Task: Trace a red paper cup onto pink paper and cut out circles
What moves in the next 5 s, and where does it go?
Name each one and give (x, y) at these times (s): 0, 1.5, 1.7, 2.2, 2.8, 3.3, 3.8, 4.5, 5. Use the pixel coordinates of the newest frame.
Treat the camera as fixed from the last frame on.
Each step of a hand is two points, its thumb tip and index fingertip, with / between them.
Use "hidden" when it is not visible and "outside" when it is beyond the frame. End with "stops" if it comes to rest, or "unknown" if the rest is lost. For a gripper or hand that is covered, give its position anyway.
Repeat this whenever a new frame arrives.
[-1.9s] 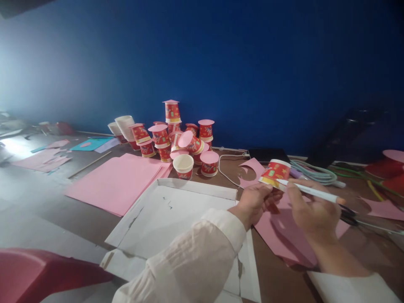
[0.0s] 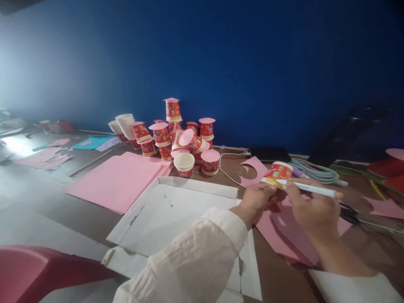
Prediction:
red paper cup: (278, 174) (276, 172) (274, 172) (274, 171) (273, 170) stops
white marker with orange end: (310, 188) (309, 188) (308, 188) (309, 187) (309, 187) (307, 186) (326, 189) (305, 185) (306, 185)
left hand: (282, 182)/(279, 191) (278, 182)/(278, 185) (282, 180)/(277, 185) (281, 180)/(277, 185) (277, 180)/(275, 183) (276, 180)/(275, 183) (270, 179)/(271, 180) (275, 177)/(272, 182) (274, 180)/(274, 183)
right hand: (289, 182)/(287, 181) (290, 181)/(288, 180) (289, 182)/(288, 180) (290, 183)/(288, 181) (290, 183)/(287, 181) (288, 183)/(285, 181) (303, 179)/(300, 177) (287, 183)/(284, 180) (288, 182)/(285, 180)

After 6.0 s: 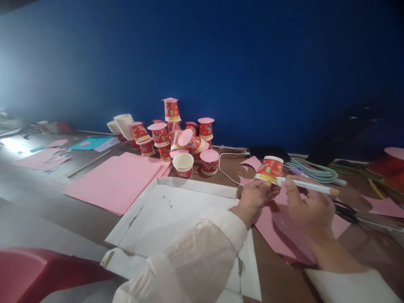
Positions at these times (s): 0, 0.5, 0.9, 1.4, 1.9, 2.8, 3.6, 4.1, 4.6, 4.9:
red paper cup: (270, 170) (270, 171) (271, 170) (273, 171) (271, 173) (273, 172) (280, 174) (292, 185) (287, 187) (282, 186)
white marker with orange end: (307, 185) (306, 185) (312, 186) (304, 184) (301, 184) (296, 186) (316, 187) (314, 189) (312, 191) (303, 185)
left hand: (274, 179)/(274, 183) (275, 181)/(275, 185) (276, 179)/(275, 185) (278, 182)/(276, 191) (274, 187)/(278, 192) (271, 192)/(276, 198) (283, 184)/(284, 189) (298, 199)/(293, 211) (275, 178)/(291, 178) (270, 170)/(288, 173)
right hand: (289, 181)/(286, 177) (288, 182)/(285, 178) (293, 180)/(290, 177) (285, 181)/(283, 178) (285, 181)/(282, 179) (280, 183)/(277, 181) (299, 170)/(297, 171) unknown

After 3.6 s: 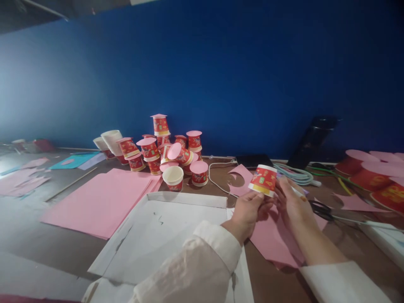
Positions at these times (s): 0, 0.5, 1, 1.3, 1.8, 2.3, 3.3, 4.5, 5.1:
red paper cup: (264, 180) (275, 190) (270, 193) (267, 192) (257, 175) (257, 180) stops
white marker with orange end: (294, 190) (293, 192) (292, 194) (284, 189) (301, 173) (287, 185) (286, 183) stops
left hand: (267, 190)/(268, 194) (281, 203)/(278, 215) (258, 185)/(273, 184) (254, 178)/(270, 179) (244, 167)/(255, 167) (248, 170)/(258, 171) (242, 172)/(260, 173) stops

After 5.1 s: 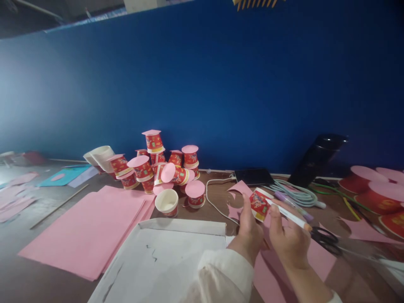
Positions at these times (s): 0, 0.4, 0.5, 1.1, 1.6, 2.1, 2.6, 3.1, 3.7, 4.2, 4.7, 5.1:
left hand: (244, 193)/(263, 193) (243, 193)/(264, 192) (243, 192)/(264, 192) (242, 191)/(262, 191) (242, 192)/(260, 192) (250, 195)/(258, 194) (253, 197)/(258, 194) (252, 197)/(260, 196) stops

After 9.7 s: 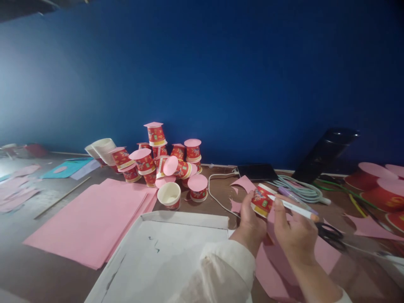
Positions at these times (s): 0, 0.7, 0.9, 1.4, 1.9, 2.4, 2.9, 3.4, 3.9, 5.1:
white marker with orange end: (293, 207) (292, 206) (292, 206) (293, 208) (293, 208) (293, 208) (293, 208) (293, 207) (293, 207) (304, 208)
right hand: (276, 201)/(277, 196) (276, 202)/(275, 197) (276, 202)/(275, 196) (276, 201)/(275, 195) (276, 201)/(276, 196) (276, 200)/(277, 196) (276, 201)/(276, 196) (276, 201)/(276, 196) (277, 202)/(278, 195) (295, 197)/(294, 189)

